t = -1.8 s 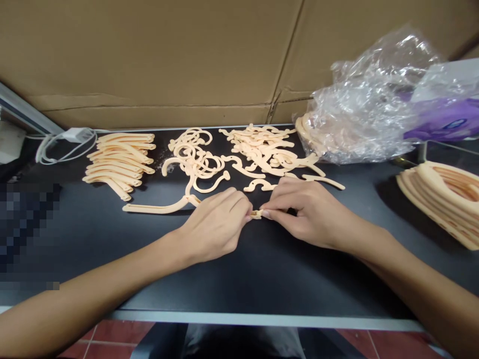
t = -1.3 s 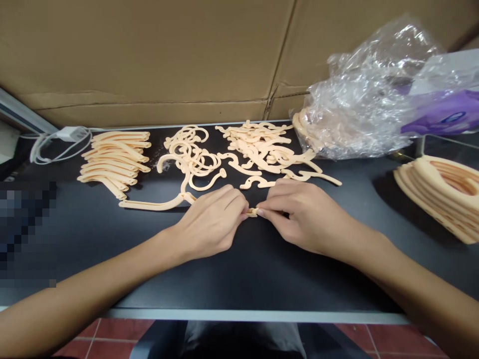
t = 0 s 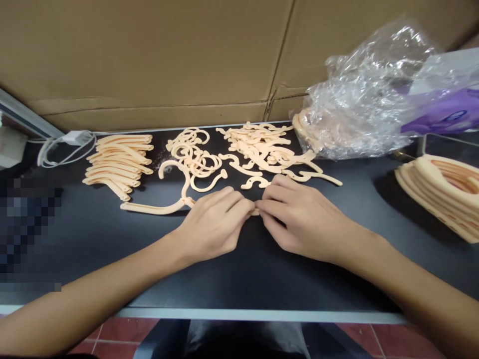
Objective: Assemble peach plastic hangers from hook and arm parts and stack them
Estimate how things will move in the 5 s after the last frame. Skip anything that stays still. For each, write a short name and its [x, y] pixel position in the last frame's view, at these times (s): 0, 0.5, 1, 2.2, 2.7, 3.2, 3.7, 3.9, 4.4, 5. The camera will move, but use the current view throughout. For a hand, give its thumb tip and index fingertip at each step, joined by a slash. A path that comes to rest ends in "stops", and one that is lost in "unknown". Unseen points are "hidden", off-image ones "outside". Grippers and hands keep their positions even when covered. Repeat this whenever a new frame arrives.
peach folding hanger: [185, 201] [188, 206] [187, 212] [233, 231] [245, 211] [251, 216] [246, 221] [242, 219] [245, 225] [246, 224]
peach notched hanger end piece: [258, 211] [276, 223] [291, 224] [336, 235] [382, 217] [386, 230] [390, 235] [371, 224] [370, 220] [347, 228]
peach notched hanger end piece: [257, 182] [257, 182] [257, 182] [256, 189] [277, 176] [237, 218] [228, 200] [186, 200] [190, 208] [190, 219]
left hand: [247, 212]/[248, 216] [252, 218]/[247, 219] [254, 217]/[246, 216] [191, 244]/[207, 239] [213, 227]/[220, 220] [244, 220]/[241, 226] [227, 212]/[223, 232] [198, 190]/[198, 193] [184, 214]/[192, 210] [189, 220]/[193, 219]
right hand: [267, 210]/[264, 219] [274, 192]/[264, 197] [290, 168]/[280, 171] [264, 190]/[266, 193] [272, 181]/[274, 185] [256, 233]/[248, 238] [242, 257]/[232, 240] [244, 227]/[232, 216] [243, 225]/[246, 227] [220, 235]/[215, 228]

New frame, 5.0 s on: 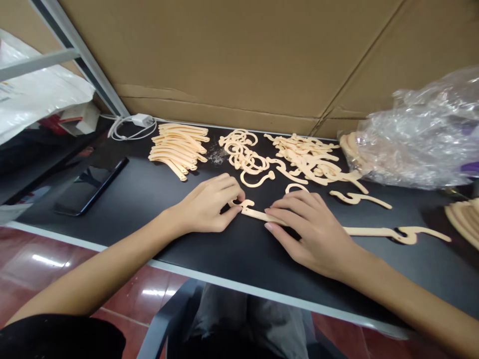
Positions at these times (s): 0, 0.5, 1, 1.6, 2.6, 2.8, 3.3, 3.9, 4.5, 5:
peach folding hanger: [298, 218] [316, 212] [322, 214] [323, 211] [319, 212] [320, 210] [321, 213] [320, 211] [319, 208] [324, 209]
peach notched hanger end piece: [418, 233] [411, 229] [416, 220] [415, 217] [380, 203] [375, 197] [374, 200] [376, 198] [376, 190] [382, 190]
peach notched hanger end piece: [242, 204] [243, 205] [246, 206] [248, 209] [250, 223] [251, 223] [249, 223] [250, 224] [250, 227] [250, 223]
left hand: [240, 205]/[241, 205] [241, 206]/[242, 207] [242, 206]/[239, 210] [243, 210]/[242, 212] [240, 217]/[238, 225] [239, 217]/[238, 224] [237, 218]/[236, 226] [237, 218]/[235, 228] [238, 219]/[236, 230] [237, 216]/[236, 225]
right hand: [269, 223]/[264, 216] [260, 216]/[257, 219] [265, 213]/[262, 220] [261, 211]/[263, 217] [264, 225]/[260, 231] [264, 225]/[262, 234] [262, 226]/[260, 235] [263, 225]/[259, 233] [266, 227]/[262, 236] [266, 228]/[260, 232]

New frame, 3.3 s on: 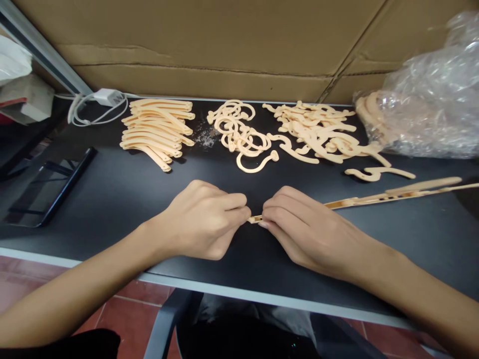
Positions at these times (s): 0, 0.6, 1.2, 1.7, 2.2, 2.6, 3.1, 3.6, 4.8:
peach folding hanger: [344, 203] [344, 201] [341, 196] [348, 198] [349, 196] [339, 192] [343, 201] [346, 203] [354, 191]
peach notched hanger end piece: [430, 184] [439, 181] [432, 168] [444, 168] [451, 177] [434, 173] hidden hidden [429, 161]
peach notched hanger end piece: [251, 219] [251, 221] [252, 225] [252, 219] [250, 215] [250, 214] [250, 214] [250, 209] [250, 217]
left hand: [236, 214]/[235, 223] [235, 215]/[234, 225] [236, 217]/[235, 228] [235, 213]/[236, 222] [237, 210]/[233, 219] [234, 210]/[233, 217] [234, 211]/[233, 219] [236, 205]/[236, 211] [236, 211]/[235, 221]
right hand: [266, 222]/[265, 232] [268, 221]/[264, 230] [272, 223]/[267, 232] [271, 224]/[264, 229] [270, 217]/[263, 222] [270, 216]/[263, 216] [272, 217]/[266, 220] [270, 215]/[259, 218] [273, 218]/[266, 228]

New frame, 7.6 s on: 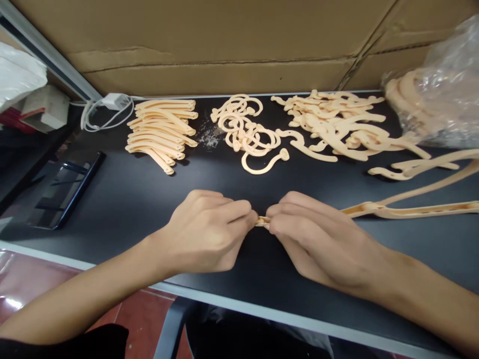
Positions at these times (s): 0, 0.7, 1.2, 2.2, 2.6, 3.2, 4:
peach folding hanger: [373, 208] [372, 215] [361, 217] [360, 158] [366, 135] [337, 131] [328, 98]
peach notched hanger end piece: [259, 221] [258, 213] [257, 220] [232, 183] [214, 172] [210, 170] [202, 162]
left hand: [245, 220]/[241, 230] [241, 215]/[244, 219] [243, 224]/[234, 240] [229, 188]/[232, 187] [215, 177]/[217, 179] [215, 171]/[216, 171] [209, 167]/[207, 164]
right hand: [279, 225]/[267, 238] [274, 219]/[261, 205] [274, 226]/[259, 225] [334, 220]/[341, 238] unknown

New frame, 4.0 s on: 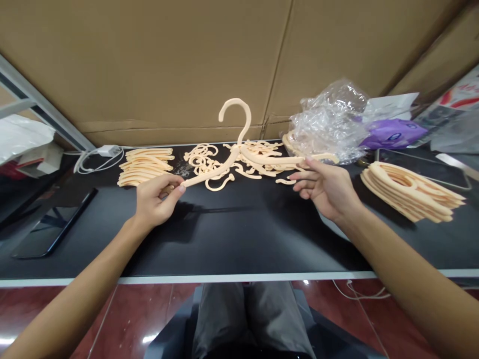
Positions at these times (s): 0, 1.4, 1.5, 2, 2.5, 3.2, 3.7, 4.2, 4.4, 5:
peach folding hanger: [238, 150] [238, 217] [238, 218] [243, 221] [246, 216] [244, 215] [245, 214] [244, 218] [247, 221] [249, 234]
peach notched hanger end piece: [322, 158] [319, 224] [318, 222] [315, 214] [313, 206] [274, 225] [289, 227] [293, 229] [296, 226] [284, 212]
peach notched hanger end piece: [180, 185] [154, 220] [153, 220] [165, 226] [168, 224] [168, 224] [169, 224] [203, 225] [209, 233] [213, 209]
left hand: [184, 188]/[183, 186] [223, 235]/[211, 233] [225, 229]/[218, 226] [278, 286]/[281, 240] [259, 283]/[257, 231] [259, 282]/[257, 228] [184, 249]/[163, 225] [207, 247]/[205, 229] [207, 239]/[223, 233] [217, 231]/[228, 230]
right hand: [301, 159]/[299, 168] [308, 240]/[337, 257] [310, 234]/[329, 246] [315, 231]/[313, 225] [303, 231]/[314, 217] [286, 236]/[271, 227] [285, 238]/[272, 228] [288, 239]/[272, 232] [293, 234]/[275, 229] [288, 232]/[273, 228]

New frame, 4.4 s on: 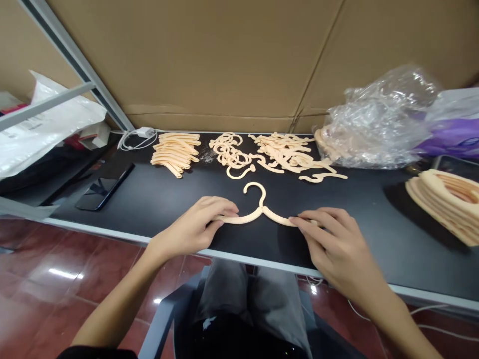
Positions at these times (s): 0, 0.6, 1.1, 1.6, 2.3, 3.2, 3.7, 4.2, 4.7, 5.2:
peach folding hanger: [262, 209] [263, 221] [256, 226] [249, 220] [385, 206] [401, 211] stops
peach notched hanger end piece: [313, 222] [303, 206] [267, 211] [265, 222] hidden hidden hidden hidden hidden hidden
peach notched hanger end piece: [225, 213] [231, 193] [251, 197] [250, 204] hidden hidden hidden hidden hidden hidden
peach plastic hook: [240, 175] [240, 175] [240, 175] [240, 175] [240, 175] [240, 175] [241, 174] [246, 186] stops
peach curved hanger arm: [168, 166] [168, 166] [168, 166] [168, 166] [168, 166] [168, 166] [168, 166] [168, 166] [168, 165] [212, 185]
left hand: [222, 219]/[238, 216] [232, 213]/[243, 214] [238, 224]/[250, 219] [234, 221]/[244, 200] [236, 223]/[243, 208] [237, 220]/[243, 210] [233, 162]/[237, 156] [196, 156]/[202, 155] [176, 189]/[178, 175] [222, 213]/[233, 191]
right hand: [308, 230]/[289, 221] [303, 226]/[288, 219] [282, 220]/[259, 215] [267, 231]/[253, 209] [382, 224]/[388, 219] [266, 178]/[263, 176] [258, 182]/[251, 170] [260, 185]/[257, 186] [260, 184]/[257, 187] [261, 181]/[257, 185]

